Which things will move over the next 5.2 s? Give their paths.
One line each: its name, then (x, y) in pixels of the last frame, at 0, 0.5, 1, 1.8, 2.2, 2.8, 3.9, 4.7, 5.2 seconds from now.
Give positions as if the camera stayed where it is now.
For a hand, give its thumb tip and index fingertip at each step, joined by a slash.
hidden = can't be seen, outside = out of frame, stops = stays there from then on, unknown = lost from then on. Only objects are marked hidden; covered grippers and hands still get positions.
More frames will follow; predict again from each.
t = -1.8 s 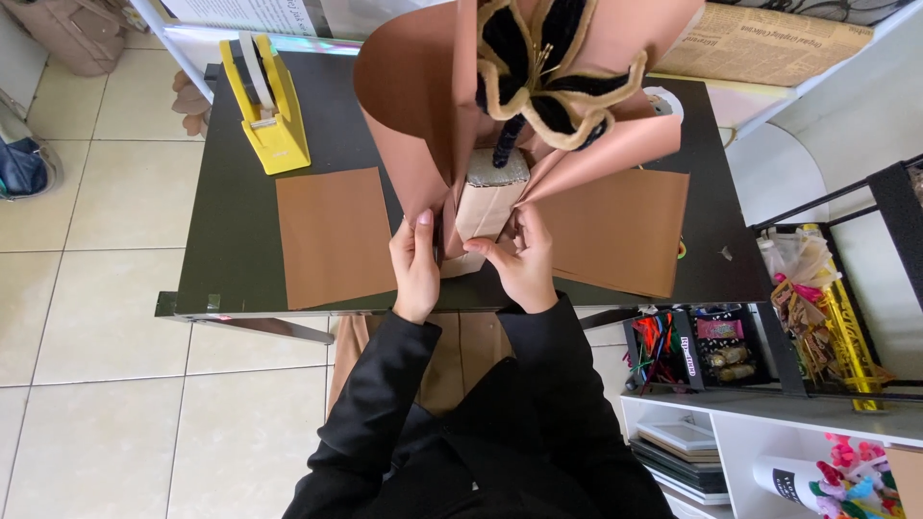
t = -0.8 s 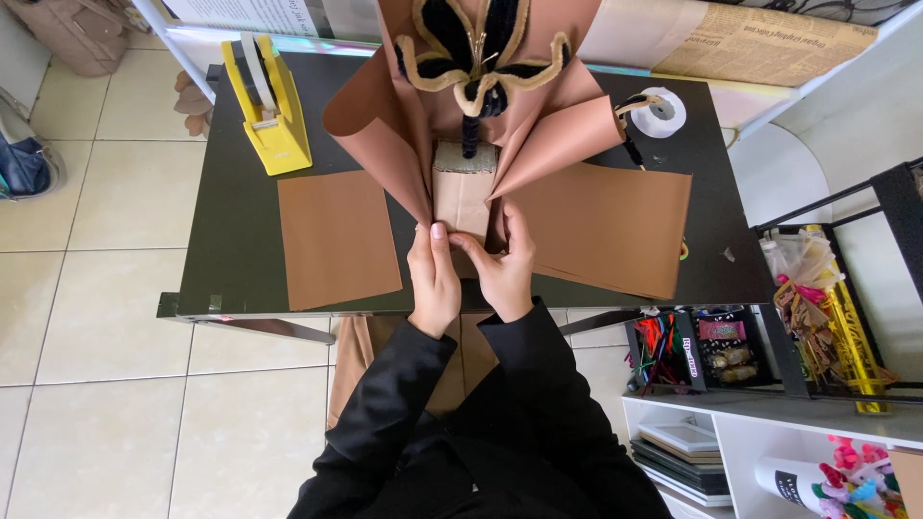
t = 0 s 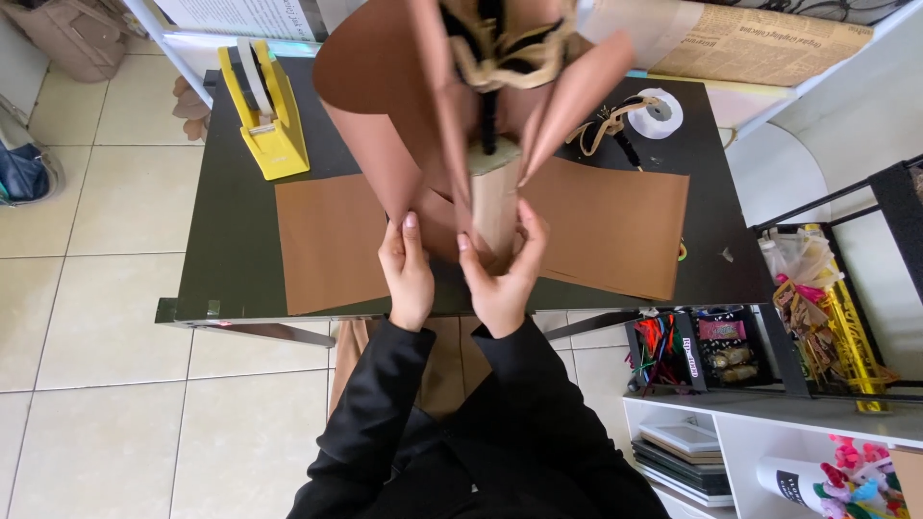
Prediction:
black and tan flower bouquet with cardboard base: (492, 138) (546, 165) (545, 174) stops
curled brown wrapping paper sheet: (387, 130) (394, 172) (382, 212) (400, 206) (396, 219) (398, 204) (371, 200) (382, 199) (384, 202)
left hand: (404, 218)/(411, 192) (386, 231)/(402, 219) (364, 260)/(370, 234) (376, 253)/(371, 232) (339, 251)/(329, 229) (373, 272)/(340, 239) (386, 248)/(370, 211) (387, 253)/(379, 219) (389, 253)/(381, 219)
right hand: (458, 237)/(523, 202) (556, 234)/(579, 202) (424, 261)/(420, 251) (424, 279)/(433, 284) (363, 310)/(363, 303) (459, 263)/(456, 261) (418, 256)/(417, 264) (421, 262)/(429, 255) (431, 264)/(429, 258)

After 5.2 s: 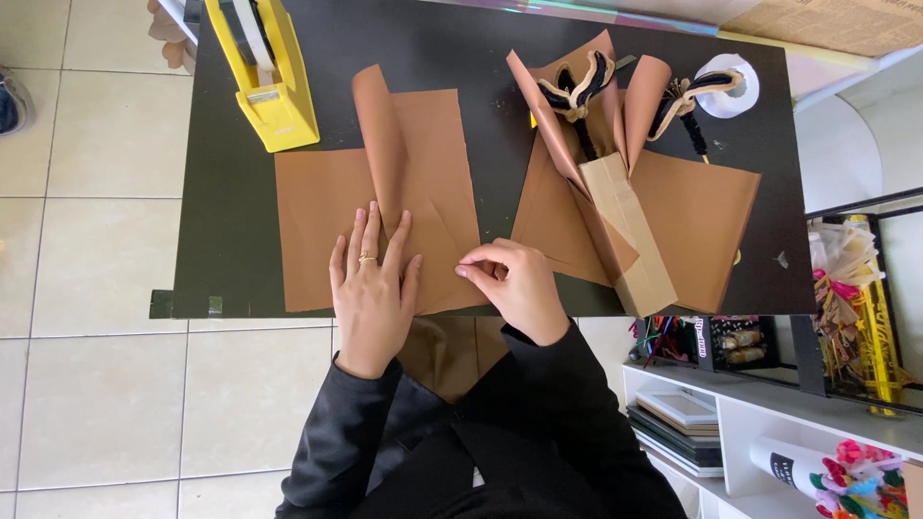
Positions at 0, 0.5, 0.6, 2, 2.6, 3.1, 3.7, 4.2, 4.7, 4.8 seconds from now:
curled brown wrapping paper sheet: (412, 195) (416, 194) (417, 194) (421, 196) (421, 198) (413, 199) (415, 199) (416, 200) (404, 205) (388, 204)
left hand: (417, 256)/(408, 215) (439, 272)/(426, 226) (437, 274)/(426, 227) (429, 249)/(408, 190) (414, 275)/(375, 224) (403, 278)/(422, 237) (414, 297)/(433, 243) (436, 308)/(442, 260) (364, 283)/(327, 242) (331, 297)/(304, 263)
right hand: (464, 268)/(463, 263) (472, 288)/(467, 251) (472, 291)/(467, 251) (462, 280)/(455, 271) (476, 274)/(470, 249) (456, 298)/(458, 274) stops

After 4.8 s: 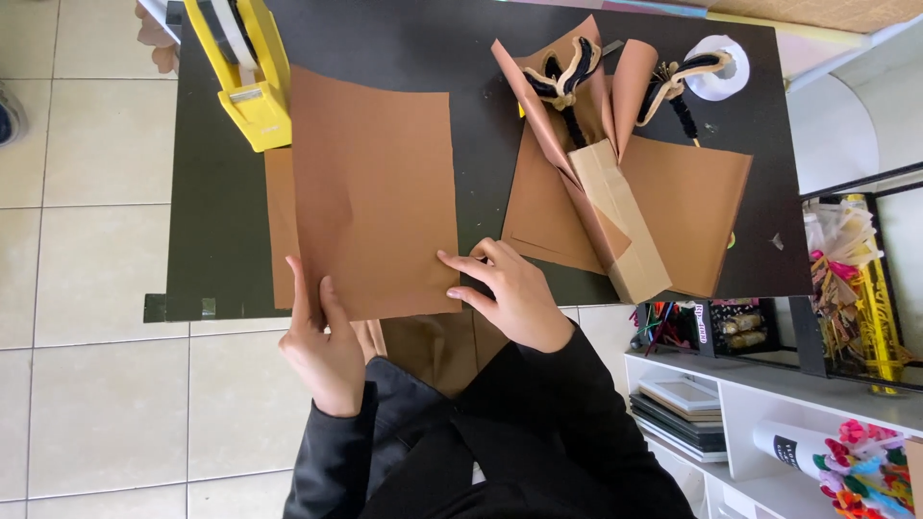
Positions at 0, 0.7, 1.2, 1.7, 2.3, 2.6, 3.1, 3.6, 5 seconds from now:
curled brown wrapping paper sheet: (375, 199) (409, 194) (407, 193) (405, 193) (406, 199) (406, 195) (407, 199) (412, 194) (400, 204)
left hand: (321, 294)/(293, 261) (415, 277)/(432, 255) (424, 298)/(437, 262) (433, 313)/(438, 284) (429, 315)/(440, 282) stops
right hand: (450, 292)/(446, 263) (450, 292)/(450, 269) (450, 293)/(451, 269) (449, 293)/(448, 267) (348, 71)/(396, 17) (362, 97)/(365, 58) (367, 101)/(366, 77) outside (230, 83)/(241, 95)

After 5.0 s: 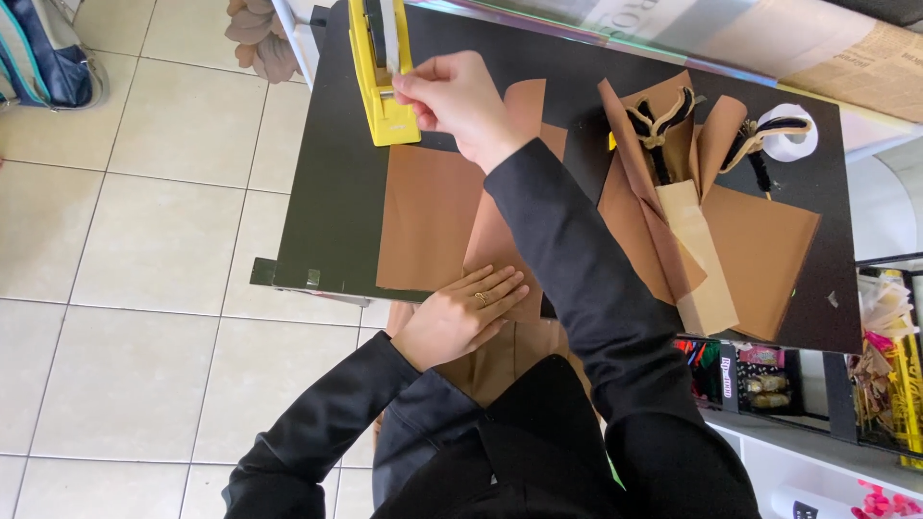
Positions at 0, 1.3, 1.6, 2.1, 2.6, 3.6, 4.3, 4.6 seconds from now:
curled brown wrapping paper sheet: (502, 209) (517, 203) (515, 196) (508, 193) (505, 191) (515, 190) (532, 196) (544, 200)
flat brown wrapping paper sheet: (430, 219) (430, 219) (430, 219) (424, 231) (457, 234) stops
small piece of clear tape: (392, 84) (567, 266) (549, 289) (542, 290) (536, 287) hidden hidden hidden
left hand: (505, 318)/(528, 290) (507, 317)/(511, 304) (510, 310)/(516, 300) (521, 320)/(526, 291) (515, 319)/(525, 291) (533, 339)/(533, 301) (491, 243)/(477, 238) (505, 246)/(495, 248)
right hand: (391, 80)/(394, 92) (562, 269)/(555, 266) (545, 295)/(542, 292) (539, 295)/(536, 298) (530, 294)/(533, 294) (558, 265)/(567, 268) (513, 314)/(518, 312) (506, 310)/(514, 291)

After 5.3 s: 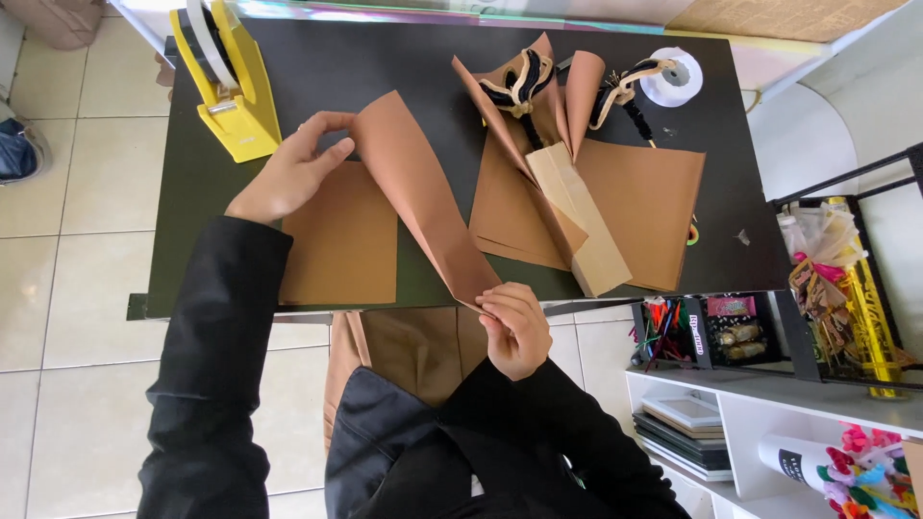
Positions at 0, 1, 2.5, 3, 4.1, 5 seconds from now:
black and tan flower bouquet with cardboard base: (544, 154) (544, 154) (460, 185) (450, 203) (461, 208) (456, 242)
curled brown wrapping paper sheet: (424, 199) (373, 245) (369, 152) (350, 170) (366, 218) (349, 295)
left hand: (347, 141)/(357, 119) (402, 303)/(414, 287) (431, 271)/(407, 215) (403, 270)/(409, 225) (432, 301)/(414, 251) (416, 329)/(421, 281)
right hand: (480, 315)/(482, 303) (417, 344)/(431, 348) (446, 311)/(504, 261) (443, 311)/(493, 273) (437, 312)/(500, 280) (441, 346)/(493, 308)

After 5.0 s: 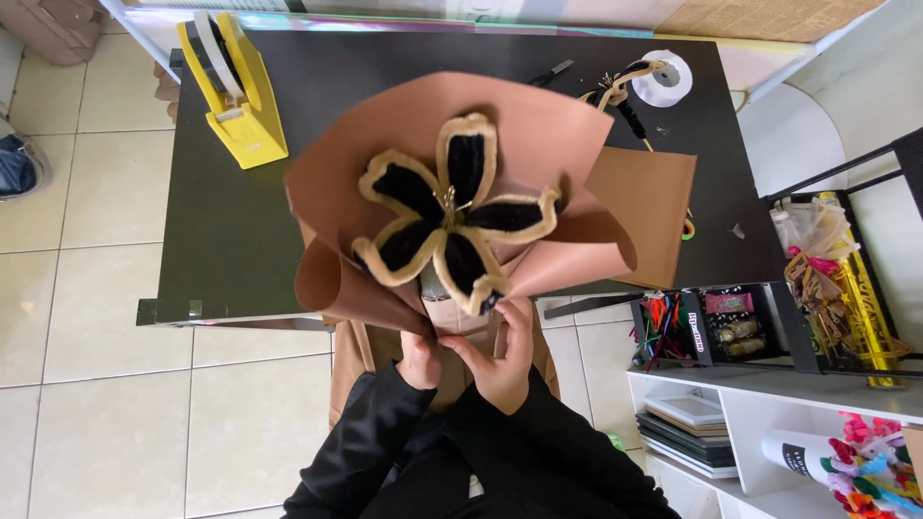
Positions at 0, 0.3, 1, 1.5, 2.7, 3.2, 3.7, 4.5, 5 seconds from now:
black and tan flower bouquet with cardboard base: (457, 238) (422, 238) (402, 254) (442, 274) (448, 279) (457, 283) (462, 247) (443, 244) (438, 245)
curled brown wrapping paper sheet: (353, 293) (331, 239) (427, 283) (474, 296) hidden hidden (386, 244) (364, 250) (361, 247)
left hand: (420, 325)/(424, 278) (416, 317)/(422, 290) (418, 333)/(445, 334) (411, 339)/(474, 335) (415, 360)/(478, 356) (416, 369)/(484, 366) (441, 333)/(431, 312) (434, 330)/(421, 303) (432, 326)/(416, 301)
right hand: (446, 339)/(495, 300) (448, 346)/(475, 309) (509, 314)/(497, 310) (440, 257)/(441, 211) (481, 252)/(471, 239) (473, 244)/(490, 264) (657, 175)/(649, 149) (556, 213)/(560, 214) (614, 195)/(599, 156)

